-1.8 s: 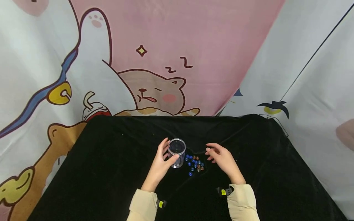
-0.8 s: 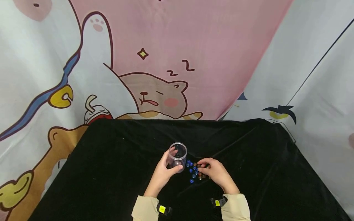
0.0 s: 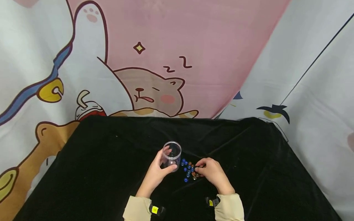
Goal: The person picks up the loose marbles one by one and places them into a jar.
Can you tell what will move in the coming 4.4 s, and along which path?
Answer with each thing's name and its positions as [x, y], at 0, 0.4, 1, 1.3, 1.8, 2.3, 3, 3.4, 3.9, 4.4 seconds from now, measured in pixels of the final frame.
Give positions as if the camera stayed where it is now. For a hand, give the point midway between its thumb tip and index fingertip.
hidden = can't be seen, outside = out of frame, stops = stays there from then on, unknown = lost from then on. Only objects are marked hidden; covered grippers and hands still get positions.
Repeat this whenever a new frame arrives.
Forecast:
dark glass marble: [196, 166] [198, 161] [197, 153] [194, 150] [186, 150] [183, 149] [180, 151] [179, 152] [179, 151] hidden
right hand: [200, 168] [202, 163] [201, 154] [198, 150] [191, 150] [188, 150] [184, 152] stops

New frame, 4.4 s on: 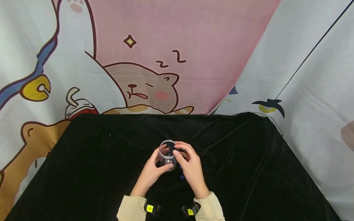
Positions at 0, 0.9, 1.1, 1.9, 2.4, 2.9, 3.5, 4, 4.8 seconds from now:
right hand: [179, 149] [189, 146] [190, 147] [190, 158] [190, 160] [191, 162] [194, 163] [197, 162] [198, 162]

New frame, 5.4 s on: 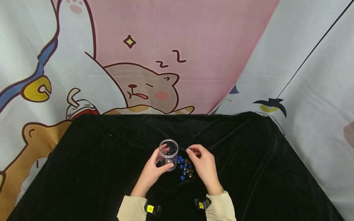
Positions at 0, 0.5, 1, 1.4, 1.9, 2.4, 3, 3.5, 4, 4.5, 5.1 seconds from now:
dark glass marble: [188, 148] [183, 145] [178, 148] [176, 148] hidden hidden hidden hidden hidden hidden hidden
right hand: [192, 149] [187, 147] [181, 148] [179, 149] [179, 149] [180, 148] [192, 143] [194, 147] [195, 153] [192, 161] [192, 165]

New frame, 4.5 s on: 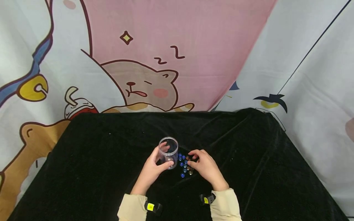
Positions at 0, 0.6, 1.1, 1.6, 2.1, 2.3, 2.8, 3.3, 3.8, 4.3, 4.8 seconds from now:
blue glass marble: hidden hidden [190, 162] [188, 159] [187, 154] [186, 152] [183, 147] [179, 146] [177, 147] stops
right hand: [192, 159] [192, 163] [194, 163] [193, 161] [191, 155] [190, 153] [187, 147] [183, 147] [181, 147] stops

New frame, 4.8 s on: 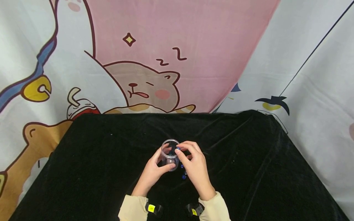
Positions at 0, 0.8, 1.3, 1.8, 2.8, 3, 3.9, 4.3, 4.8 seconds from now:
right hand: [181, 149] [181, 149] [181, 148] [192, 144] [192, 161] [193, 164] [192, 167] [192, 164] [193, 162]

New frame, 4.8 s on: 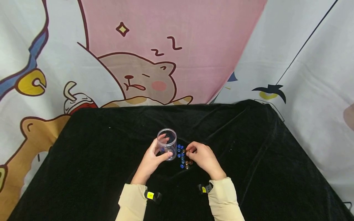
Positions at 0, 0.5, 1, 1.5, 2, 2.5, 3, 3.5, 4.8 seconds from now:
amber glass marble: [187, 151] [188, 144] [185, 138] [181, 137] [179, 137] [175, 138] hidden hidden hidden
right hand: [191, 152] [192, 145] [189, 138] [185, 138] [182, 138] [179, 139] unknown

